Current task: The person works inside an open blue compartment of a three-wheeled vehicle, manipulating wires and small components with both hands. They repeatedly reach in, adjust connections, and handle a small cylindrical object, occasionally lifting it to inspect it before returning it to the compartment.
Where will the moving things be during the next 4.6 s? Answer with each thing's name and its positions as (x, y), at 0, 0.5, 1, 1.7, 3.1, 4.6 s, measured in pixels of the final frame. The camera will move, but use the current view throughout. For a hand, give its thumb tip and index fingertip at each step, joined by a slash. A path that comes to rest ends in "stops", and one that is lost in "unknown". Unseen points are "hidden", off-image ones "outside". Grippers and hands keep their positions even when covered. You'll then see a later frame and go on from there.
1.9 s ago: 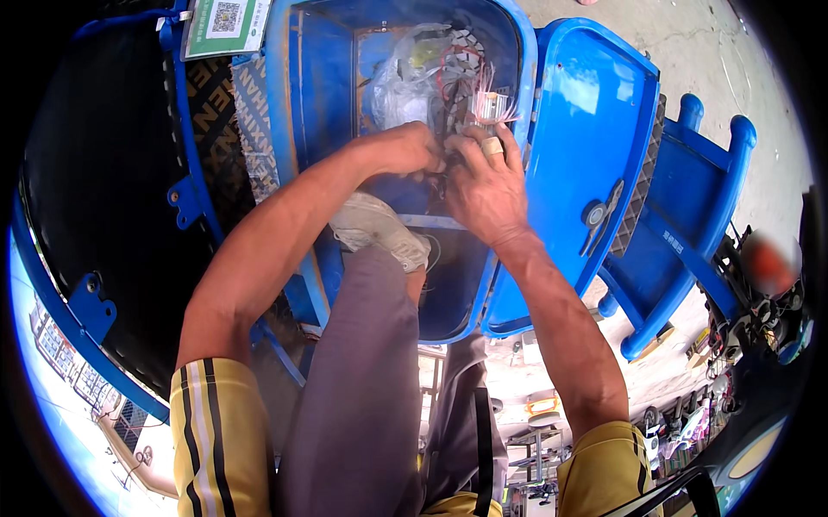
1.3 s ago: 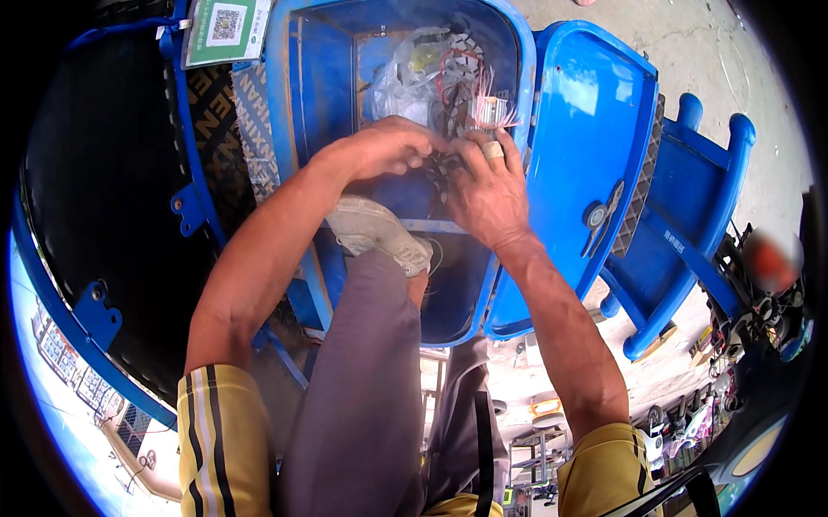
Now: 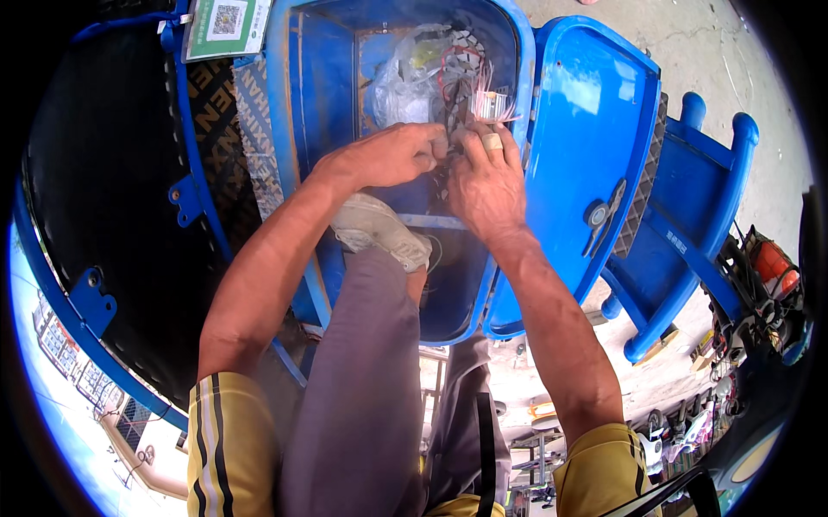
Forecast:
left hand: (431, 168)/(437, 161) (432, 162)/(431, 160) (436, 170)/(437, 153) (438, 161)/(454, 145) (423, 150)/(440, 131) (434, 167)/(434, 157)

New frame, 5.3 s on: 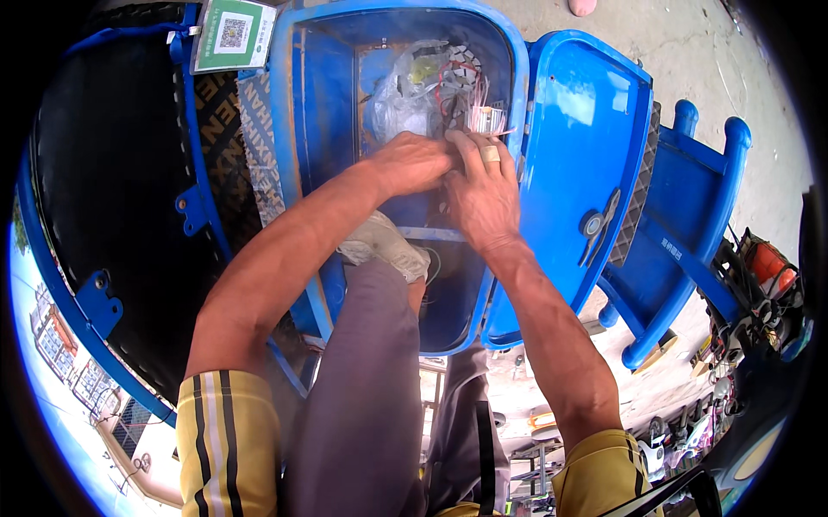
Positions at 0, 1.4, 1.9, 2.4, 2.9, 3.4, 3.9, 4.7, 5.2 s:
left hand: (435, 178)/(444, 166) (432, 160)/(439, 165) (432, 174)/(436, 167) (435, 173)/(433, 164) (429, 180)/(432, 169) (430, 172)/(433, 160) (441, 166)/(438, 157) (427, 180)/(434, 173) (438, 181)/(437, 169)

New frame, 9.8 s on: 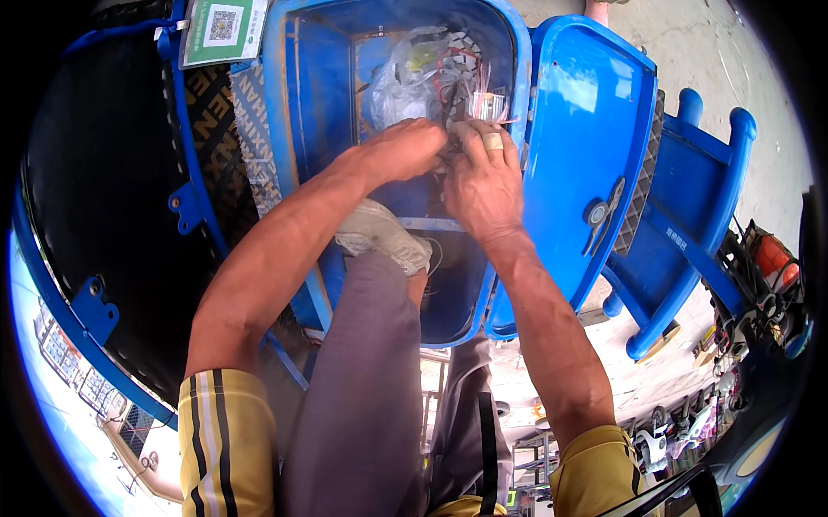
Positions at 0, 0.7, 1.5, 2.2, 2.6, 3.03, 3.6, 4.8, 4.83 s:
black electrical tape roll: (596, 211) (596, 211) (596, 211) (596, 211) (596, 211) (596, 211) (596, 211) (542, 232) (540, 230)
bunch of thin coloured wires: (442, 168) (444, 168) (441, 171) (441, 181) (439, 179) (446, 188) (437, 181) (448, 186) (448, 186)
left hand: (431, 161)/(433, 156) (430, 166)/(437, 153) (422, 183)/(435, 172) (424, 192)/(414, 180) (426, 193)/(415, 182) (422, 196)/(427, 189) (412, 182)/(419, 174) (519, 253)/(523, 234) (517, 254)/(522, 235)
right hand: (455, 168)/(456, 155) (461, 165)/(463, 158) (457, 170)/(457, 160) (449, 177)/(450, 162) (443, 177)/(449, 163) (477, 203)/(473, 190) (596, 252)/(609, 230) (524, 257)/(538, 243) (523, 258)/(537, 243)

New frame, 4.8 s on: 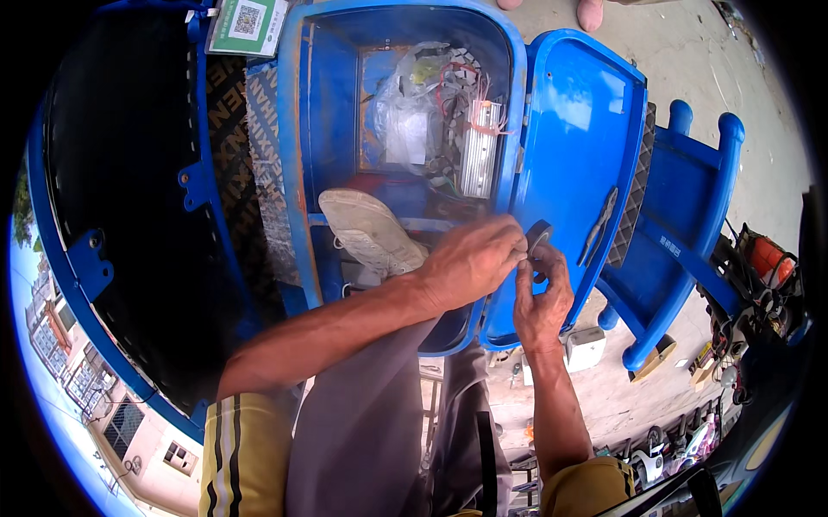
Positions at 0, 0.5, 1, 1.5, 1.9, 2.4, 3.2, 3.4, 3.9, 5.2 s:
black electrical tape roll: (537, 237) (531, 244) (522, 245) (511, 247) (520, 240) (520, 255) (537, 272) (505, 277) (431, 264) (641, 201)
left hand: (515, 257)/(520, 238) (504, 252)/(508, 237) (495, 245)/(497, 234) (486, 248)/(485, 238) (492, 246)/(493, 231) (497, 272)/(495, 261) (494, 261)/(495, 254) (462, 212)/(455, 206) (426, 179)/(418, 176) (482, 239)/(523, 222)
right hand: (520, 263)/(534, 248) (515, 269)/(529, 253) (507, 269)/(520, 252) (496, 274)/(509, 253) (504, 267)/(516, 249) (514, 275)/(524, 263) (531, 282)/(542, 276) (497, 289)/(513, 282) (429, 257)/(445, 246) (613, 212)/(631, 204)

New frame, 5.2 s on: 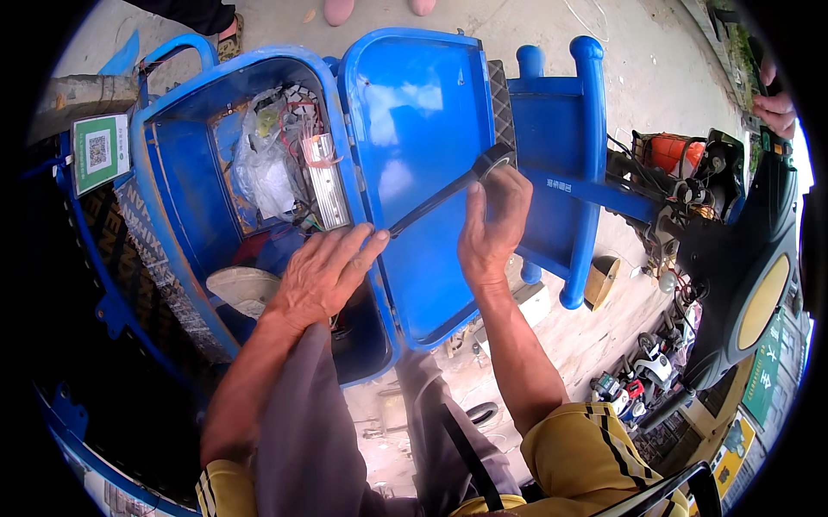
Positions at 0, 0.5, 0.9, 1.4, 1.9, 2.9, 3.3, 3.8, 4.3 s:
black electrical tape roll: (494, 163) (520, 139) (534, 139) (458, 184) (450, 178) (472, 219) (457, 188) stops
left hand: (356, 263)/(382, 234) (367, 263)/(388, 239) (357, 258)/(371, 224) (439, 255)/(426, 129) (411, 225)/(425, 188) (422, 294)/(424, 283) (287, 202)/(286, 192) (284, 252)/(289, 247) (292, 245)/(293, 238)
right hand: (470, 186)/(484, 171) (483, 167)/(506, 155) (498, 166)/(519, 156) (436, 214)/(445, 203) (435, 214)/(447, 191) (473, 224)/(465, 224) (458, 213)/(462, 199) (319, 234)/(319, 232) (325, 234)/(320, 219)

